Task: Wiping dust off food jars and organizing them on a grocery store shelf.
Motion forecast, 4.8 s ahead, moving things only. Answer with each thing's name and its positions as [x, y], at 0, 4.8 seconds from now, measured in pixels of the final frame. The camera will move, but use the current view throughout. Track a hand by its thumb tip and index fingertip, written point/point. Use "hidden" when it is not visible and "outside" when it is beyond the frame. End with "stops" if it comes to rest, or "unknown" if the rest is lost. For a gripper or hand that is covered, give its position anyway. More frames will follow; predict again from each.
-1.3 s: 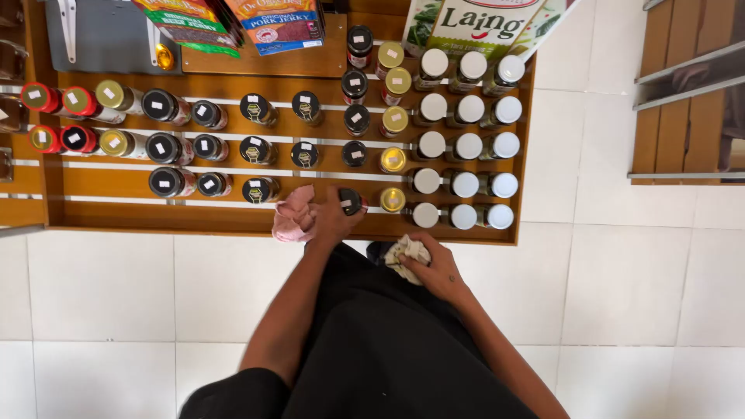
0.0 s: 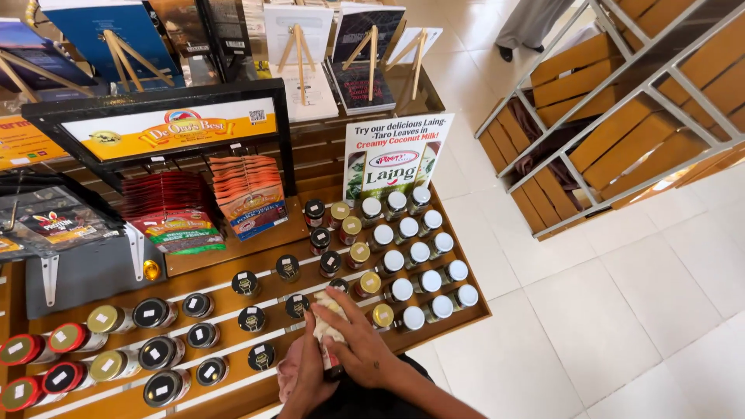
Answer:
cream cleaning cloth: [329, 317] [366, 322]
black-lidded jar with red label: [331, 351] [347, 354]
left hand: [306, 316]/[340, 311] [312, 357]/[345, 352]
right hand: [327, 340]/[317, 306] [356, 338]/[355, 309]

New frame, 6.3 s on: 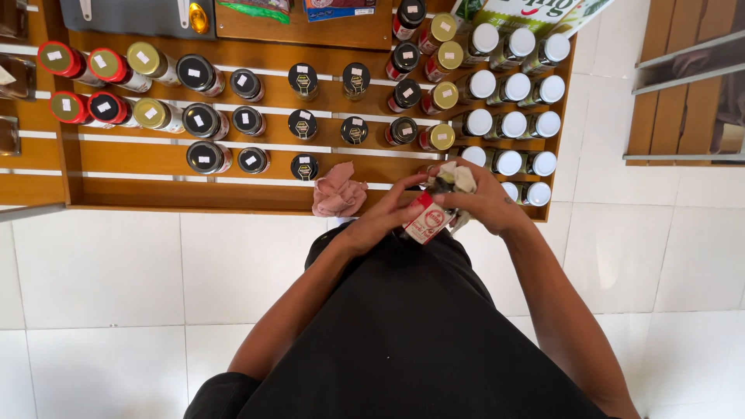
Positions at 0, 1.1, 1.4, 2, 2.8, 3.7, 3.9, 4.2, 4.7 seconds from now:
cream cleaning cloth: [456, 184] [433, 226] [410, 211] [380, 184] [384, 180] [384, 141] [388, 138] [403, 135] [507, 134]
black-lidded jar with red label: [428, 215] [404, 225] [389, 196] [372, 173] [369, 173] [381, 166] stops
black-lidded jar with red label: [402, 130] [402, 130] [402, 130] [402, 130] [402, 130] [378, 143] [381, 138] [390, 135] [479, 150]
left hand: [421, 212]/[425, 177] [399, 203]/[408, 211] [374, 196]/[399, 213] [360, 185]/[392, 183] [358, 185]/[386, 188] [349, 197]/[359, 202] [345, 198]/[355, 201] [370, 196]/[362, 181] [488, 179]/[479, 104]
right hand: [436, 204]/[432, 177] [411, 247]/[417, 217] [404, 228]/[400, 201] [387, 199]/[369, 178] [394, 197]/[376, 176] [386, 161]/[377, 131] [388, 158]/[381, 128] [404, 149]/[401, 114] [488, 143]/[488, 114]

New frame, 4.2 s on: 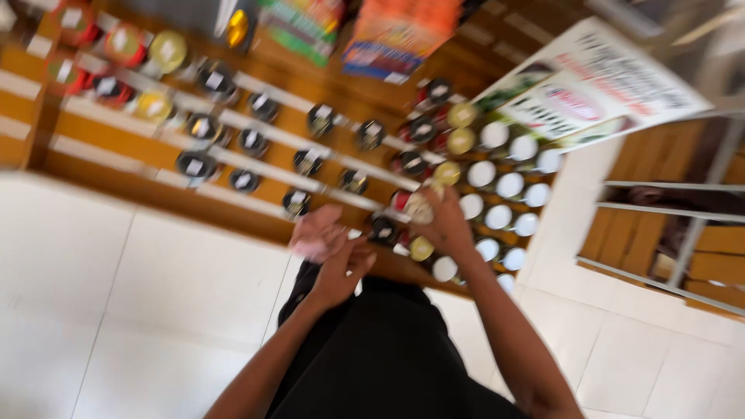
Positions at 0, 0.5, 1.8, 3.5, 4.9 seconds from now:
cream cleaning cloth: [419, 208] [535, 264] [455, 245] [424, 248] [449, 247]
black-lidded jar with red label: [405, 203] [508, 270] [418, 218] hidden [430, 208]
left hand: [370, 259]/[364, 238] [505, 303]/[515, 227] [416, 195]/[439, 203] unknown
right hand: [416, 222]/[423, 188] [515, 269]/[520, 238] [422, 265]/[465, 210] [406, 257]/[417, 227] [424, 268]/[456, 218]

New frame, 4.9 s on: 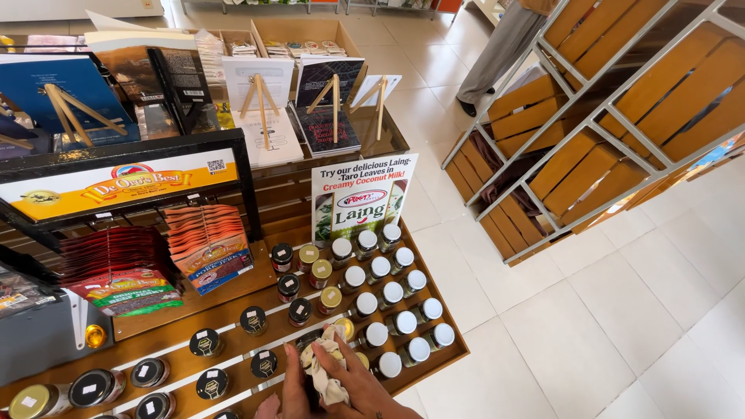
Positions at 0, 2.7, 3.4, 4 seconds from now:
cream cleaning cloth: [327, 368] [344, 372] [379, 380] [348, 373]
black-lidded jar with red label: [309, 351] [328, 390] [321, 386] [330, 415]
left hand: [286, 343]/[325, 336] [332, 385]/[324, 351] [283, 369]/[330, 363] [289, 386]/[336, 363]
right hand: [323, 400]/[314, 345] [328, 375]/[317, 367] [391, 350]/[384, 346] [339, 397]/[315, 365]

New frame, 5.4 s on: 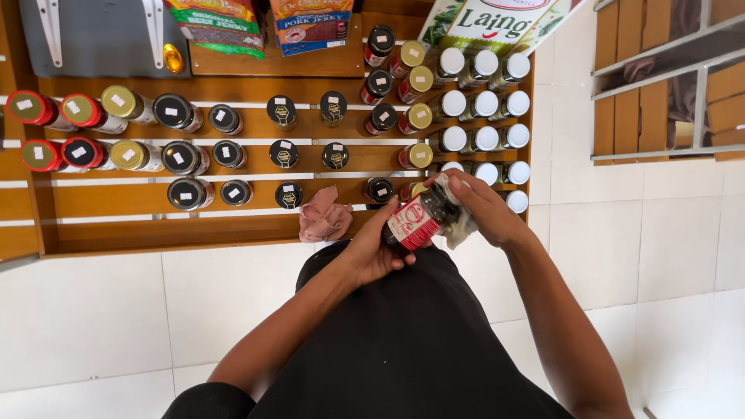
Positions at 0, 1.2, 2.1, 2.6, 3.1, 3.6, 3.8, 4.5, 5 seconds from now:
cream cleaning cloth: [456, 212] [403, 157] [366, 150] [370, 141] [384, 141] [379, 125] [392, 114] [652, 127] [625, 172]
black-lidded jar with red label: [420, 219] [391, 160] [362, 152] [361, 147] [371, 144] stops
black-lidded jar with red label: [381, 118] [381, 118] [381, 118] [381, 118] [363, 118] [362, 110] [378, 102] [474, 151] [465, 169]
left hand: [392, 197]/[422, 220] [359, 198]/[374, 193] [342, 202]/[356, 201] [342, 203]/[356, 200] [337, 210]/[350, 206] [343, 201]/[353, 196] [376, 175]/[366, 163] [480, 128]/[472, 85] [448, 120]/[492, 143]
right hand: [451, 181]/[429, 185] [396, 177]/[395, 144] [368, 169]/[354, 145] [368, 156]/[362, 131] [361, 132]/[365, 98] [369, 129]/[370, 94] [385, 125]/[388, 86] [702, 30]/[700, 10] [660, 150]/[634, 158]

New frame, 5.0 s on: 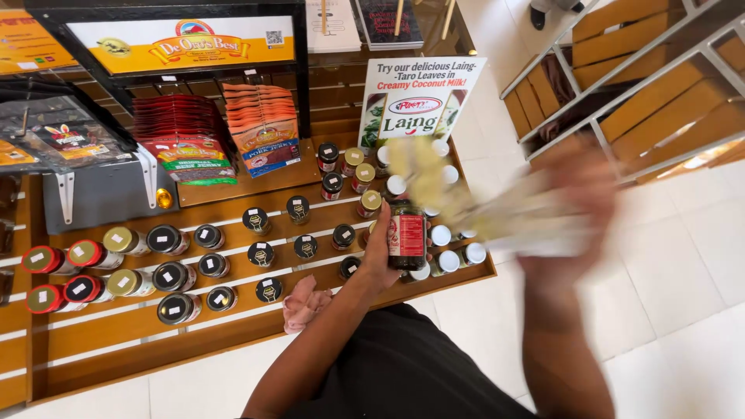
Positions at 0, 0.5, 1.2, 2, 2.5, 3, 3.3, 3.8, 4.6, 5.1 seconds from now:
cream cleaning cloth: [489, 209] [418, 237] [405, 253] [381, 278] [374, 270] [391, 271] [415, 250] [415, 253] [394, 262] [404, 297]
black-lidded jar with red label: [406, 236] [393, 237] [386, 268] [377, 262] [373, 253] [376, 263] [388, 265] [385, 269] [409, 290] [367, 304]
left hand: [381, 203]/[421, 213] [370, 203]/[396, 189] [365, 234]/[393, 234] [359, 239]/[392, 248] [345, 234]/[386, 241] [355, 253]/[388, 235] [357, 235]/[393, 234] [354, 237]/[397, 241] [408, 325]/[373, 212] [333, 331]/[379, 209]
right hand: [499, 191]/[493, 200] [412, 243]/[423, 249] [391, 233]/[390, 225] [362, 296]/[359, 269] [360, 293]/[354, 268] [377, 288]/[371, 259] [419, 240]/[405, 215] [425, 240]/[397, 234] [418, 251]/[405, 245] [397, 343]/[380, 267]

